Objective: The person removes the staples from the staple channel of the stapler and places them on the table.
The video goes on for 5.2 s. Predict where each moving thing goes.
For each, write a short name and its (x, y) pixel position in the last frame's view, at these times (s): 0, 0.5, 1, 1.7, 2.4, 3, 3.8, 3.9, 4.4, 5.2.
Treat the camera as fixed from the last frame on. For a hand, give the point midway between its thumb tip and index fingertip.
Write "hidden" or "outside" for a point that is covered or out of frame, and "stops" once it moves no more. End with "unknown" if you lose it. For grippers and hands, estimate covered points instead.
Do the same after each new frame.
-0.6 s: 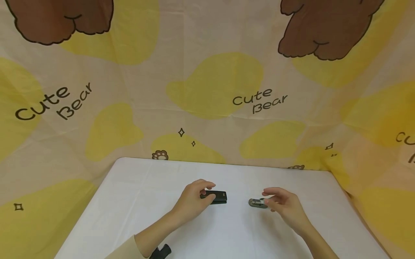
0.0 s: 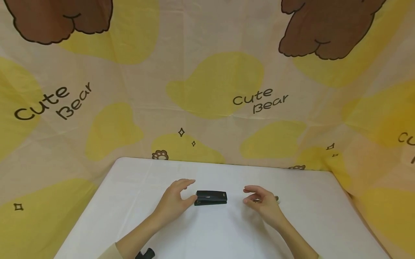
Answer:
black stapler: (211, 198) (211, 198) (211, 197) (212, 199) (212, 208) (213, 214) (217, 223) (218, 223) (220, 227) (221, 230)
left hand: (194, 190) (195, 190) (199, 194) (198, 198) (199, 207) (200, 214) (203, 222) (203, 223) (204, 228) (206, 230)
right hand: (241, 196) (230, 193) (222, 196) (222, 200) (224, 209) (226, 217) (229, 225) (230, 227) (232, 231) (234, 233)

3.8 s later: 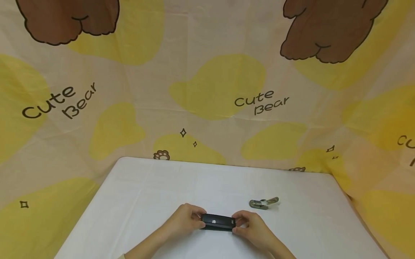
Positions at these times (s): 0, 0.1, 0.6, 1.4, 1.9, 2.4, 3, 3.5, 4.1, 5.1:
left hand: (204, 222) (204, 223) (205, 227) (207, 230) (205, 229) (203, 230) (203, 233) stops
right hand: (230, 226) (230, 227) (233, 231) (234, 233) (223, 227) (213, 227) (210, 232) (212, 233) (213, 234) (208, 232)

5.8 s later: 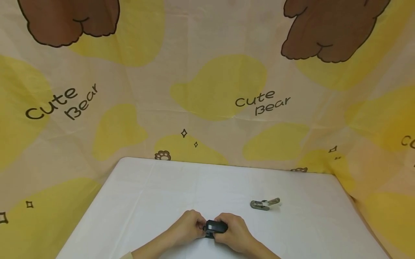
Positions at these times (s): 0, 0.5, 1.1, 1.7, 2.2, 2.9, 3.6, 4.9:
black stapler: (218, 228) (218, 227) (219, 227) (220, 228) (221, 229) (222, 231) (224, 231) (226, 233)
right hand: (212, 232) (212, 231) (211, 230) (214, 229) (216, 227) (221, 226) (226, 226) (237, 228)

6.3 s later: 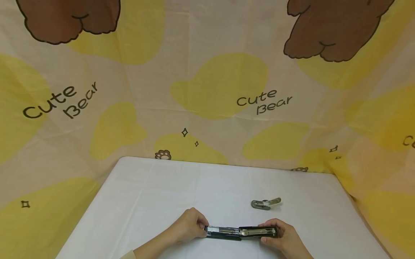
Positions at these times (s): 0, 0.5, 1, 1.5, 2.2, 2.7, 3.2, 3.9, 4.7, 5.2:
black stapler: (237, 232) (237, 232) (237, 233) (238, 233) (234, 233) (226, 233) (250, 231) stops
right hand: (259, 234) (260, 235) (268, 222) (259, 219) (237, 225) (226, 231) (222, 236) (217, 236) (214, 233) (212, 231)

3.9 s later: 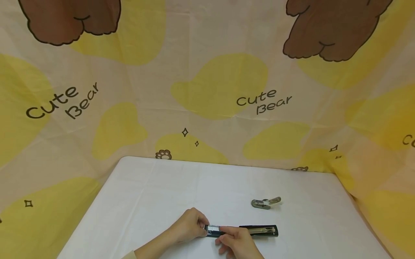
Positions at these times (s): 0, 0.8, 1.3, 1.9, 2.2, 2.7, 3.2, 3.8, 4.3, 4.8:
black stapler: (248, 230) (248, 231) (249, 230) (249, 230) (249, 231) (222, 232) (234, 232) (238, 232) stops
silver strip of staples: (213, 229) (213, 229) (212, 228) (212, 228) (212, 228) (219, 224) (233, 219) (254, 212) (273, 207) (289, 211)
right hand: (217, 235) (215, 232) (212, 230) (212, 230) (213, 230) (221, 226) (236, 220) (257, 214) (275, 208) (291, 211)

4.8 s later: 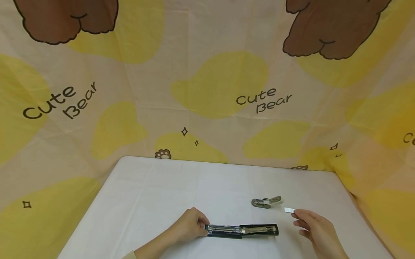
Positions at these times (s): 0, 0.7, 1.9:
silver strip of staples: (289, 210) (290, 222) (289, 226)
right hand: (291, 210) (292, 223) (293, 229)

